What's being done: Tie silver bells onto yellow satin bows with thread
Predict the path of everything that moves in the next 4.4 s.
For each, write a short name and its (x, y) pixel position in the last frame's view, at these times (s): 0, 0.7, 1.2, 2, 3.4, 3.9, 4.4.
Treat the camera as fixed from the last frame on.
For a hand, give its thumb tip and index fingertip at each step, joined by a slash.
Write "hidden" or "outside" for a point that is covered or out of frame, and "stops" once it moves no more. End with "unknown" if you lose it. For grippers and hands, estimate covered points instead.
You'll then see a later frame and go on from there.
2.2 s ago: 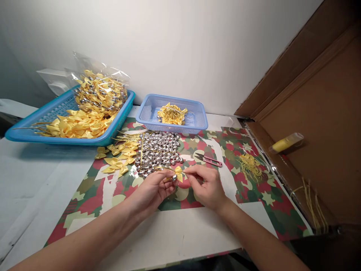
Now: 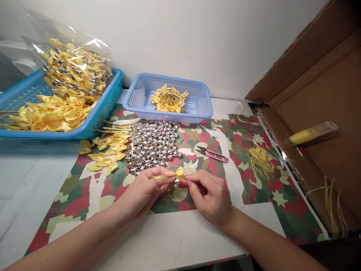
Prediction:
yellow satin bow with silver bell: (179, 175) (178, 179) (180, 178) (179, 178) (172, 157) stops
needle with yellow thread: (184, 176) (184, 177) (184, 177) (176, 168) (218, 184) (224, 182) (230, 181)
left hand: (179, 177)/(174, 179) (177, 181)/(174, 179) (180, 177)/(175, 183) (179, 183)/(176, 187) (173, 158)/(169, 163) (174, 159)/(170, 161) (172, 161)/(167, 158)
right hand: (193, 181)/(185, 185) (192, 183)/(183, 187) (189, 182)/(184, 188) (185, 178)/(179, 180) unknown

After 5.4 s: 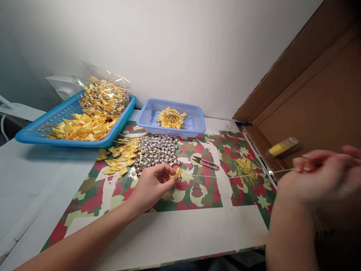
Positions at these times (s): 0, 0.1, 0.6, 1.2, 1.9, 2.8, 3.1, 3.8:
yellow satin bow with silver bell: (178, 175) (179, 174) (181, 176) (182, 177) (182, 179) stops
needle with yellow thread: (225, 173) (226, 174) (183, 184) stops
left hand: (177, 177)/(176, 176) (178, 177)/(176, 176) (178, 179)/(174, 178) (180, 177)/(172, 180) (180, 177)/(171, 181) (180, 177)/(173, 182) stops

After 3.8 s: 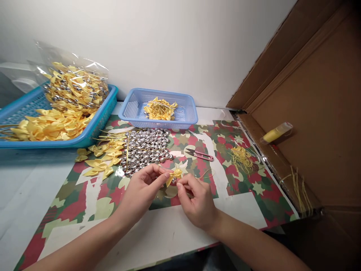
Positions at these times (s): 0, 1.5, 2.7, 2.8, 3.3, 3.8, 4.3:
left hand: (172, 172)/(167, 179) (174, 177)/(171, 183) (175, 179)/(172, 185) (174, 179)/(172, 185) (172, 180)/(171, 181) stops

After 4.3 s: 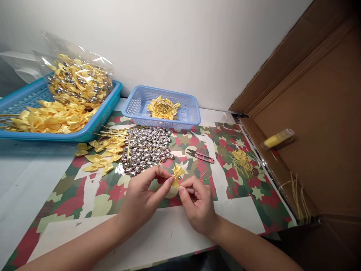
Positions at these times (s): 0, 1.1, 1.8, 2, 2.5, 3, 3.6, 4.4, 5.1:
needle with yellow thread: (179, 186) (177, 180) (175, 181) (176, 182) (177, 180) (176, 178) (175, 180) (176, 180) (169, 174)
left hand: (170, 178)/(170, 182) (172, 176)/(172, 180) (172, 177)/(171, 180) (172, 176)/(171, 181) (172, 178)/(172, 182) (172, 173)/(172, 178) (175, 178)/(173, 175) (177, 176)/(173, 184) (167, 175)/(168, 182)
right hand: (180, 190)/(181, 196) (177, 179)/(178, 188) (177, 182)/(178, 188) (177, 182)/(178, 189) (178, 180)/(179, 187) (176, 179)/(176, 181) (175, 181)/(176, 190) (178, 180)/(177, 187) (173, 172)/(169, 177)

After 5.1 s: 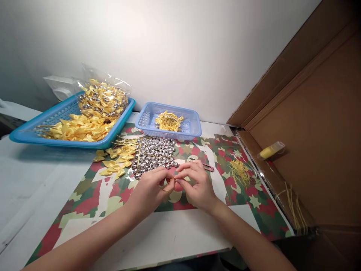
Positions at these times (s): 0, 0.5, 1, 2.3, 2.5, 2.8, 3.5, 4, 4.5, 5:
yellow satin bow with silver bell: (178, 174) (176, 172) (174, 180) (178, 189) (178, 189) (178, 189) (178, 189) (178, 189) (186, 189) (186, 176)
needle with yellow thread: (174, 178) (188, 167) (236, 131) (240, 142) (273, 64) (194, 143) (180, 168) (182, 173) (199, 174) (206, 161)
left hand: (173, 179)/(173, 186) (170, 174)/(169, 179) (169, 180)/(167, 185) (172, 195)/(188, 170) (205, 185)/(216, 170) (172, 125)/(173, 137) (181, 161)/(182, 175) (185, 175)/(187, 189) (181, 201)/(192, 198) (181, 198)/(189, 197)
right hand: (178, 177)/(175, 181) (194, 144)/(193, 149) (315, 50)/(307, 67) (294, 72)/(269, 79) (256, 73)/(239, 78) (211, 139)/(210, 139) (188, 165)/(183, 166) (183, 171)/(176, 171) (212, 162)/(211, 164) (220, 149)/(218, 151)

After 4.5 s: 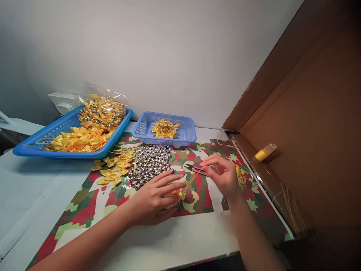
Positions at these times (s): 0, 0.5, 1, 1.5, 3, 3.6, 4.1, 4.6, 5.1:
yellow satin bow with silver bell: (180, 194) (181, 182) stops
needle with yellow thread: (193, 179) (200, 166) (195, 153) (188, 165) (174, 157) (181, 160) (181, 162) (161, 163) (143, 192)
left hand: (176, 207)/(186, 203) (176, 203)/(184, 203) (193, 167)/(194, 163) (197, 157)/(195, 164) (175, 127)/(179, 131) (186, 135)/(187, 141) (190, 138)/(189, 145) (142, 135)/(145, 140) (110, 204)/(108, 202)
right hand: (205, 166)/(204, 168) (213, 154)/(211, 155) (201, 153)/(200, 156) (189, 172)/(188, 173) (180, 193)/(177, 191) (179, 185)/(180, 183) (178, 184)/(178, 184) (179, 184)/(178, 187) (179, 184)/(175, 187)

